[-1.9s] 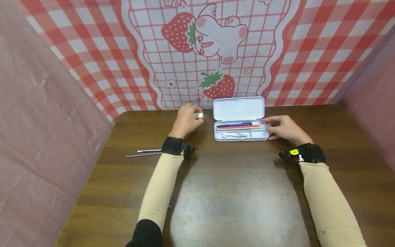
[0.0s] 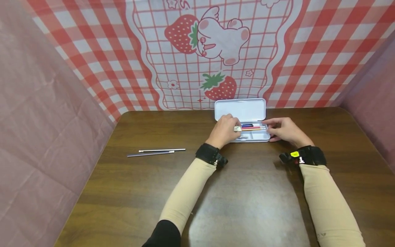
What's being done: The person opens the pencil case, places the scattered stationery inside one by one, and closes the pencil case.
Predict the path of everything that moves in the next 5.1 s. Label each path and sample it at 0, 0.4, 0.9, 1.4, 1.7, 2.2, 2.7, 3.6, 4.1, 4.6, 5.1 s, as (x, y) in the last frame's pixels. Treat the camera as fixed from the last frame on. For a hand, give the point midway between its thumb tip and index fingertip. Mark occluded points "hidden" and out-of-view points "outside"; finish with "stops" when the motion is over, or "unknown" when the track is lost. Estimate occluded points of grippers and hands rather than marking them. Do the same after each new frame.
small yellow eraser: (238, 129) (246, 130) (252, 131) (255, 132) (256, 133) (257, 134) stops
left hand: (242, 130) (250, 131) (257, 131) (260, 133) (260, 134) (261, 134) (262, 135) (260, 134) (255, 133) (247, 134) (240, 137)

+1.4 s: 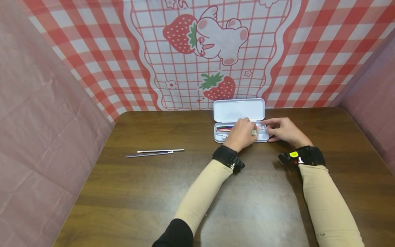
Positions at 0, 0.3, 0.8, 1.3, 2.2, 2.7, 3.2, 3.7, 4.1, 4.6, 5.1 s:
left hand: (258, 133) (259, 134) (259, 134) (261, 136) (259, 134) (254, 133) (246, 135) (239, 137) (232, 139) (222, 141) (213, 141)

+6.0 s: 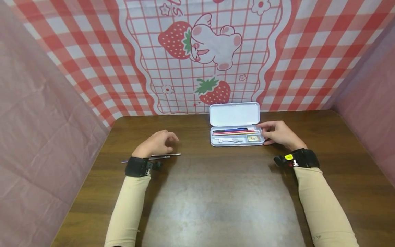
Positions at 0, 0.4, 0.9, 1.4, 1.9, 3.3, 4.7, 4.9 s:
black pencil: (159, 156) (159, 156) (159, 156) (157, 153) (158, 152) (162, 142) (170, 134) (172, 135)
left hand: (179, 145) (165, 149) (156, 153) (153, 152) (155, 151) (158, 142) (165, 135) (167, 135)

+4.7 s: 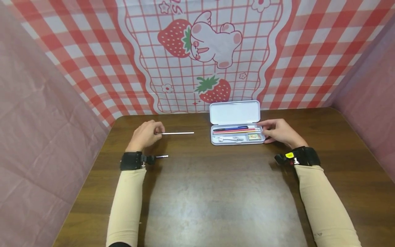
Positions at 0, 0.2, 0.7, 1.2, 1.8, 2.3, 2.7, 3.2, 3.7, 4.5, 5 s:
black pencil: (170, 133) (172, 134) (178, 133) (191, 130) (204, 127) (217, 125) (227, 125) (236, 125) (238, 127) (237, 131) (238, 132)
left hand: (166, 134) (167, 134) (173, 133) (185, 130) (198, 128) (209, 126) (217, 125) (228, 125) (231, 127) (230, 130) (231, 130)

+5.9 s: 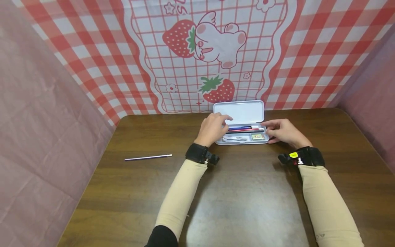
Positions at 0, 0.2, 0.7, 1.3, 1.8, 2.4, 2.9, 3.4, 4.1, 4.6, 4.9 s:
left hand: (233, 123) (230, 123) (218, 132) (199, 134) (188, 140) (177, 141) (164, 146) (152, 151) (148, 159) stops

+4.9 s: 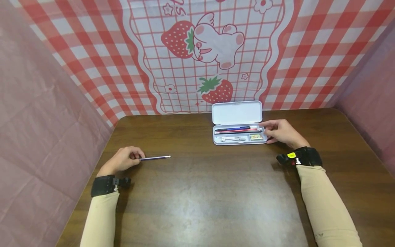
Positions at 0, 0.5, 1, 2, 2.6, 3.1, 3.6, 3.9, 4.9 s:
purple pencil: (147, 158) (147, 159) (146, 155) (152, 151) (156, 148) (159, 145) (166, 144) (173, 142) (199, 133)
left hand: (146, 159) (146, 159) (146, 155) (150, 152) (152, 149) (157, 147) (164, 145) (170, 142) (194, 134)

